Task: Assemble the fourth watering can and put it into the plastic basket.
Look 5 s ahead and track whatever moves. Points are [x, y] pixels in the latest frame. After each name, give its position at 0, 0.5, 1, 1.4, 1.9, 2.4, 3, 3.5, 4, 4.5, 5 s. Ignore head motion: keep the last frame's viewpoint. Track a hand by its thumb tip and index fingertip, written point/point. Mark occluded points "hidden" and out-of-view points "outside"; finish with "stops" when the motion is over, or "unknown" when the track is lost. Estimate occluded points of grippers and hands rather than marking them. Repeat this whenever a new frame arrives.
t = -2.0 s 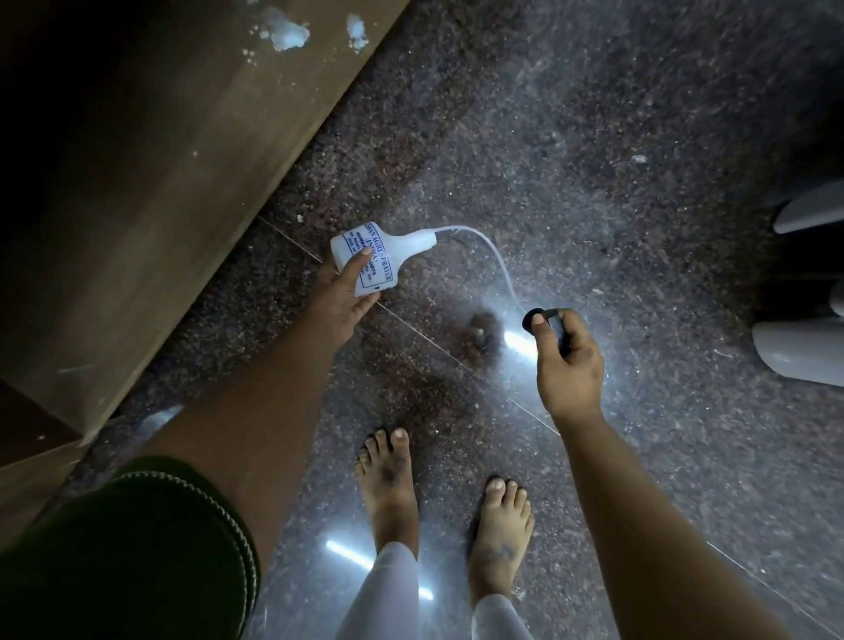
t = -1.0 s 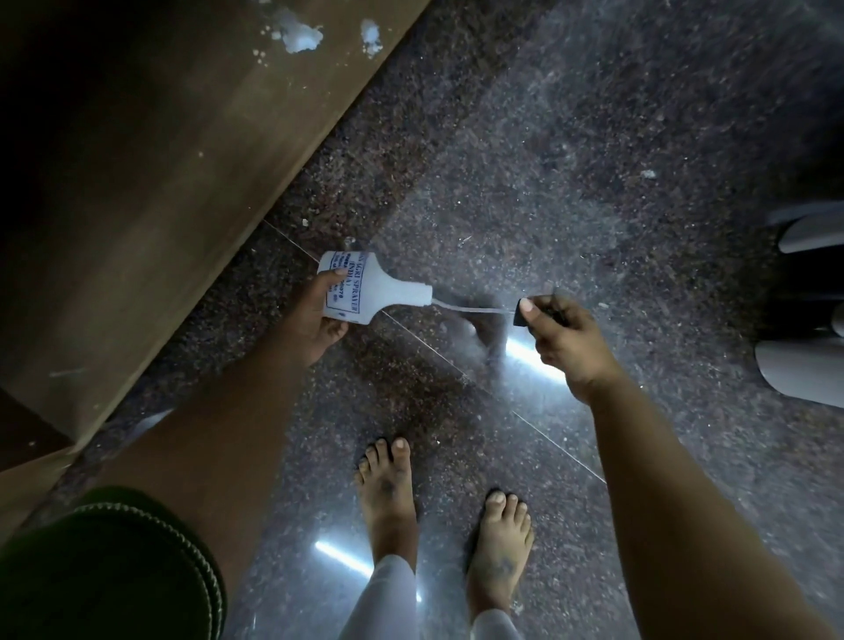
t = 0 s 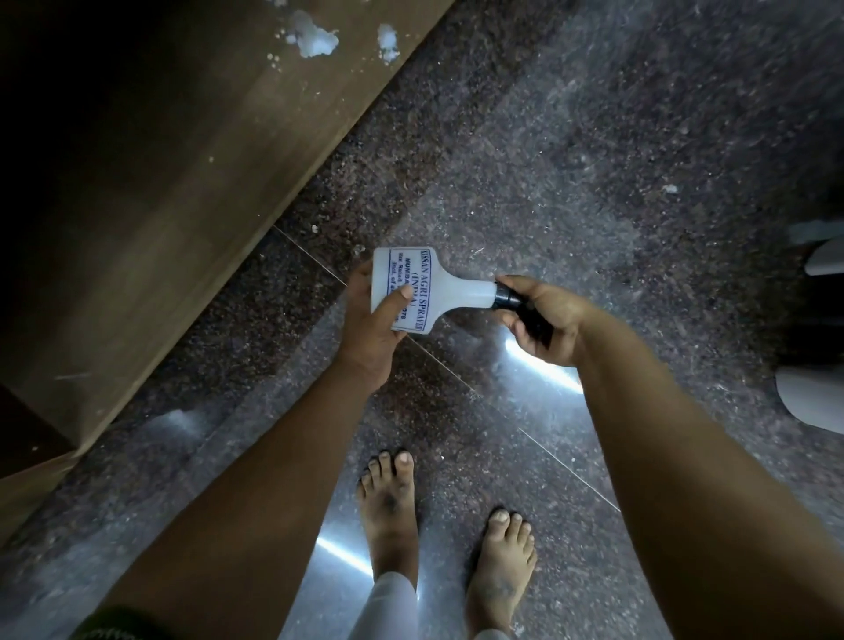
white plastic spray bottle: [419, 290] [416, 285] [418, 263] [433, 266] [431, 280] [435, 266] [408, 268] outside hidden hidden hidden
black trigger spray head with tube: [524, 310] [521, 274] [538, 237] [549, 229] [531, 204] [541, 182] [499, 163] hidden hidden hidden hidden
left hand: [411, 288]/[395, 261] [398, 278]/[405, 264] [402, 267]/[393, 243] [426, 275]/[413, 245] [409, 279]/[419, 263] [412, 263]/[425, 253] [359, 258]/[403, 264] unknown
right hand: [494, 274]/[490, 301] [500, 286]/[499, 273] [524, 269]/[512, 254] [522, 218]/[514, 239] [498, 220]/[483, 221] [510, 197]/[485, 202] [448, 224]/[446, 214] unknown

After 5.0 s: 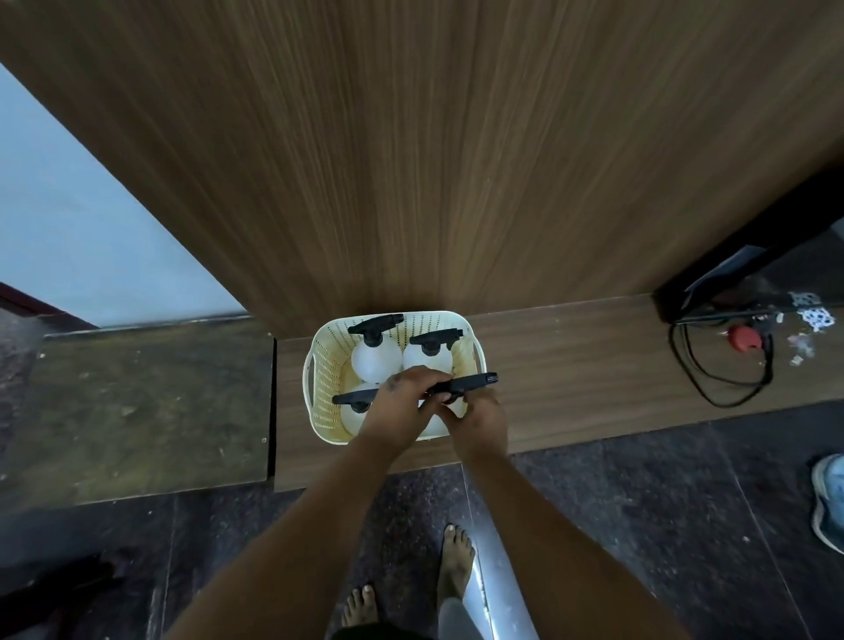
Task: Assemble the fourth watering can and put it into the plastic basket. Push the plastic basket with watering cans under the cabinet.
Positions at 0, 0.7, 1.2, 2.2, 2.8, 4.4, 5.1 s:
white plastic spray bottle: [437, 414] [436, 414] [427, 408] [427, 408] [423, 415] [447, 614] [432, 497]
black trigger spray head with tube: [464, 385] [451, 392] [439, 401] [439, 401] [444, 413] [452, 627] [436, 503]
cream plastic basket: [393, 376] [393, 376] [393, 376] [397, 377] [398, 381] [420, 566] [416, 465]
left hand: [444, 393]/[452, 380] [436, 398]/[430, 386] [366, 329]/[367, 296] [337, 359]/[306, 337] [305, 388]/[313, 385] [337, 597]/[336, 591] [364, 490]/[343, 467]
right hand: [436, 400]/[453, 390] [460, 400]/[452, 384] [451, 331]/[443, 297] [464, 342]/[478, 321] [485, 373]/[478, 365] [502, 564]/[494, 550] [474, 465]/[470, 455]

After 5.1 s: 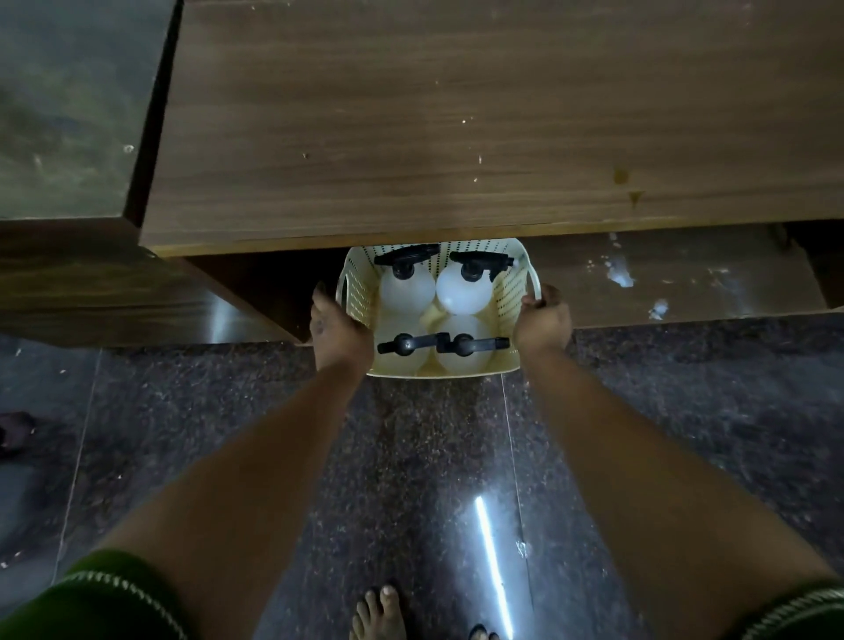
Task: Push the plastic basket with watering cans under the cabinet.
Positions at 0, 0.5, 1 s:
white plastic spray bottle: [463, 344] [460, 295] [461, 280]
black trigger spray head with tube: [471, 344] [468, 283] [470, 267]
cream plastic basket: [437, 306] [437, 278] [444, 277]
left hand: [347, 325]/[314, 286] [358, 269]/[328, 251] [382, 283]/[343, 255]
right hand: [536, 306]/[528, 294] [529, 251]/[531, 251] [524, 259]/[536, 248]

